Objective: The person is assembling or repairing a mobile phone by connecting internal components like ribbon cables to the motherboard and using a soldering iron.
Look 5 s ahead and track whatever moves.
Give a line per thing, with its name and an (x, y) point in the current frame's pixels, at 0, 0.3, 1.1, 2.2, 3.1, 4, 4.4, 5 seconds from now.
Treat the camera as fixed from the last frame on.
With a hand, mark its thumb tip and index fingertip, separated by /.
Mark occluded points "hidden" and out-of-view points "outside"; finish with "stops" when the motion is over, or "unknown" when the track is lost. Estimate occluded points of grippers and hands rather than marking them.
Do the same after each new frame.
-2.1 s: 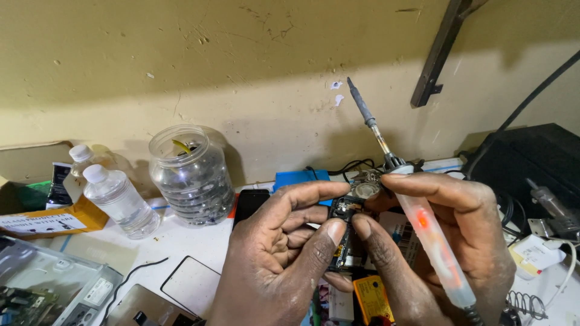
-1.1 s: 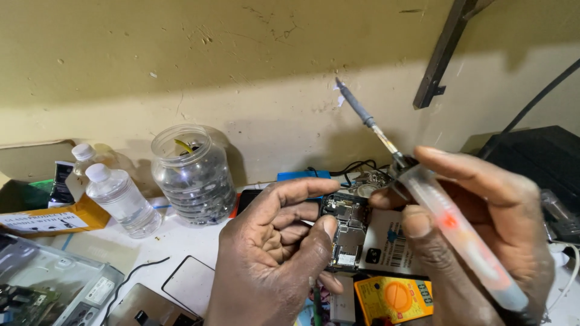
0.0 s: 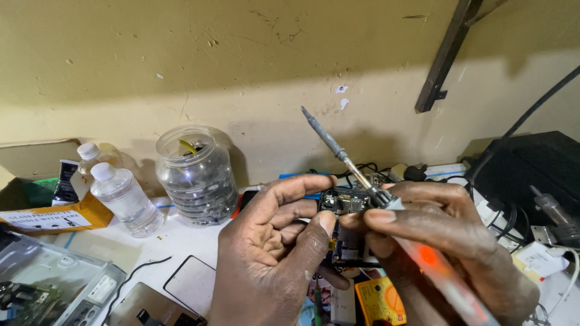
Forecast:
opened smartphone with exposed motherboard and white label: (362, 231) (391, 229) (387, 231) (389, 232) (388, 232) (372, 237) (340, 226) (333, 192)
soldering iron with translucent handle and red light: (406, 231) (508, 193) (506, 266) (499, 285) (495, 284) (579, 180) outside outside
left hand: (327, 218)/(328, 183) (326, 212)/(330, 180) (323, 216)/(329, 176) (324, 213)/(330, 177) (323, 212)/(329, 179) (309, 211)/(301, 175) (274, 187)/(277, 157) (267, 177)/(269, 149)
right hand: (372, 244)/(372, 205) (535, 232)/(508, 155) (526, 234)/(492, 259) (536, 270)/(491, 253) (533, 292)/(536, 283) (576, 211)/(562, 183) outside outside

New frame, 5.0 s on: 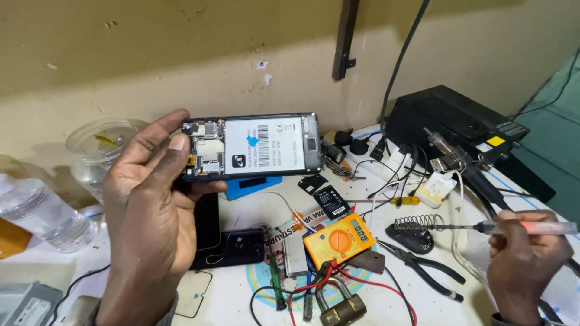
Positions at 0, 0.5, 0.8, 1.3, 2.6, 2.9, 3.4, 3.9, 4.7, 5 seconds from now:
opened smartphone with exposed motherboard and white label: (251, 146) (247, 145) (254, 150) (269, 178) (327, 229) (335, 229) (332, 228) (336, 233) (194, 148) (190, 161)
soldering iron with translucent handle and red light: (517, 227) (491, 214) (479, 213) hidden (464, 230) stops
left hand: (182, 138)/(184, 116) (181, 135)/(182, 116) (192, 137)/(194, 119) (228, 145)/(235, 131) (319, 192)/(327, 183) (322, 197)/(325, 193) (327, 208)/(330, 200) (328, 220)/(329, 203) (161, 142)/(151, 153) (163, 138)/(178, 139)
right hand: (512, 214)/(508, 218) (498, 195)/(490, 215) (476, 196)/(466, 209) unknown

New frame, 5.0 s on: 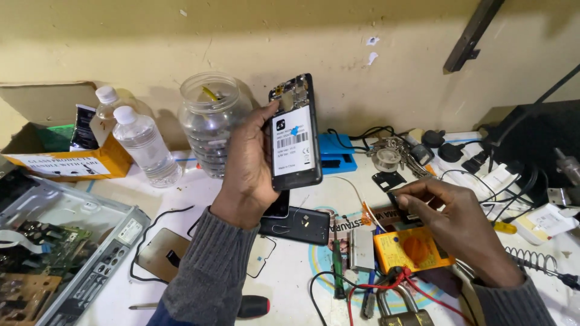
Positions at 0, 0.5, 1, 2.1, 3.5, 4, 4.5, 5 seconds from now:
opened smartphone with exposed motherboard and white label: (294, 132) (345, 166) (388, 188) (407, 190) (414, 209) (420, 213) (416, 225) (414, 224)
tiny phone component with gold ribbon connector: (301, 220) hidden hidden (430, 156) (442, 156) (442, 169) hidden hidden
left hand: (276, 104)/(286, 108) (356, 135)/(355, 118) (406, 160)/(406, 152) (429, 172)/(436, 136) (431, 186)/(418, 161) (446, 187)/(442, 153) (446, 194)/(431, 154) (443, 195)/(423, 154)
right hand: (399, 201)/(393, 199) (312, 207)/(313, 196) (299, 179)/(297, 175) (429, 162)/(456, 148) (453, 164)/(452, 144) (458, 172)/(450, 157) (447, 173)/(428, 160) (446, 175)/(424, 161)

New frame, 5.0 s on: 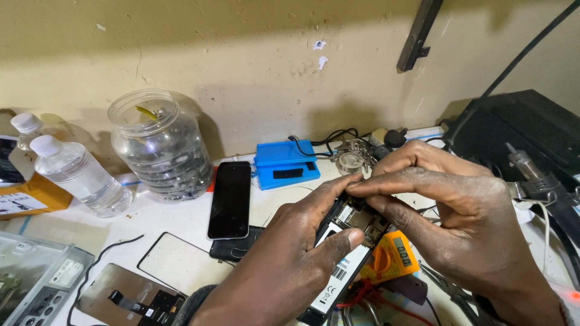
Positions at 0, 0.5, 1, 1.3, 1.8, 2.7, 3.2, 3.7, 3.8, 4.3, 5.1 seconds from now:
opened smartphone with exposed motherboard and white label: (343, 254) (343, 256) (341, 256) (340, 256) (341, 256) (343, 254) (349, 249) (343, 243) (341, 242) (324, 235) (314, 227)
left hand: (365, 223)/(358, 170) (365, 223)/(357, 169) (363, 223)/(357, 170) (362, 224)/(362, 170) (361, 223)/(358, 170) (357, 218)/(352, 156) (358, 225)/(355, 151) (354, 213)/(359, 148) (355, 210)/(355, 146) (335, 181)/(348, 164) (306, 172)/(317, 176)
right hand: (371, 198)/(348, 183) (370, 196)/(350, 180) (371, 193)/(350, 179) (370, 192)/(351, 180) (367, 194)/(348, 182) (365, 195)/(356, 180) (361, 190)/(369, 184) (353, 197)/(360, 176) (351, 195)/(357, 175) (336, 175)/(339, 169) (321, 171)/(328, 175)

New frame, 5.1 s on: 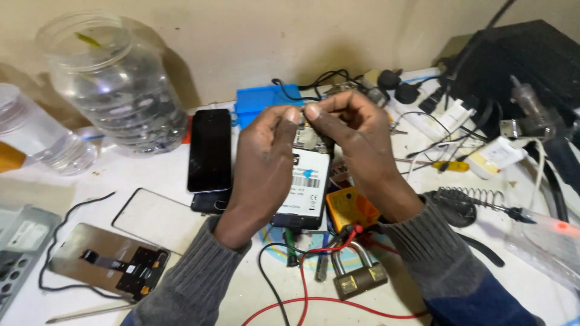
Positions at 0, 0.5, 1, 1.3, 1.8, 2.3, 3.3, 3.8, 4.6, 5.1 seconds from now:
opened smartphone with exposed motherboard and white label: (304, 172) (313, 170) (308, 171) (307, 173) (294, 144) (225, 156) (280, 176) (292, 174) (293, 171) (300, 172)
tiny phone component with gold ribbon connector: hidden hidden hidden hidden hidden hidden (330, 114) (309, 120) (332, 113) (325, 117)
left hand: (294, 109)/(307, 116) (297, 111)/(309, 119) (291, 110)/(310, 108) (295, 113)/(309, 116) (269, 97)/(281, 112) (178, 132)/(216, 111) (289, 149)/(296, 135) (305, 142)/(314, 119) (309, 139)/(322, 105) (320, 144)/(332, 99)
right hand: (311, 110)/(320, 114) (313, 107)/(332, 129) (311, 109)/(329, 127) (312, 110)/(326, 129) (313, 133)/(323, 149) (310, 122)/(311, 134) (337, 111)/(330, 103) (323, 123)/(322, 111) (342, 114)/(343, 104) (338, 116)/(337, 104)

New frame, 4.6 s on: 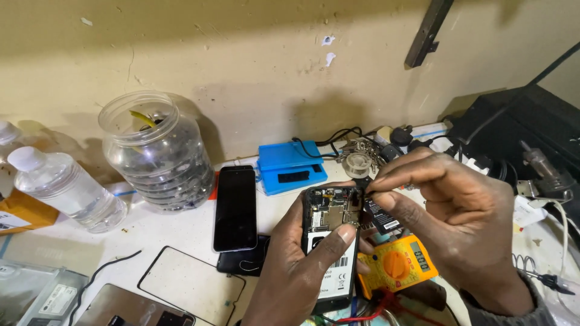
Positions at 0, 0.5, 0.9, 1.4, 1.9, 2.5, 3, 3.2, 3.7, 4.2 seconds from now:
opened smartphone with exposed motherboard and white label: (332, 248) (343, 254) (343, 254) (342, 252) (341, 252) (341, 253) (343, 253) (343, 254) (344, 254) (347, 256)
left hand: (350, 222)/(353, 182) (365, 231)/(365, 180) (364, 228)/(355, 183) (360, 226)/(335, 182) (362, 227)/(351, 179) (361, 230)/(330, 184) (365, 232)/(366, 189) (366, 235)/(370, 193) (367, 235)/(370, 195) (371, 233)/(372, 191)
right hand: (377, 196)/(377, 186) (376, 202)/(375, 191) (369, 204)/(371, 191) (363, 199)/(369, 187) (365, 201)/(368, 190) (369, 205)/(371, 192) (378, 207)/(380, 194) stops

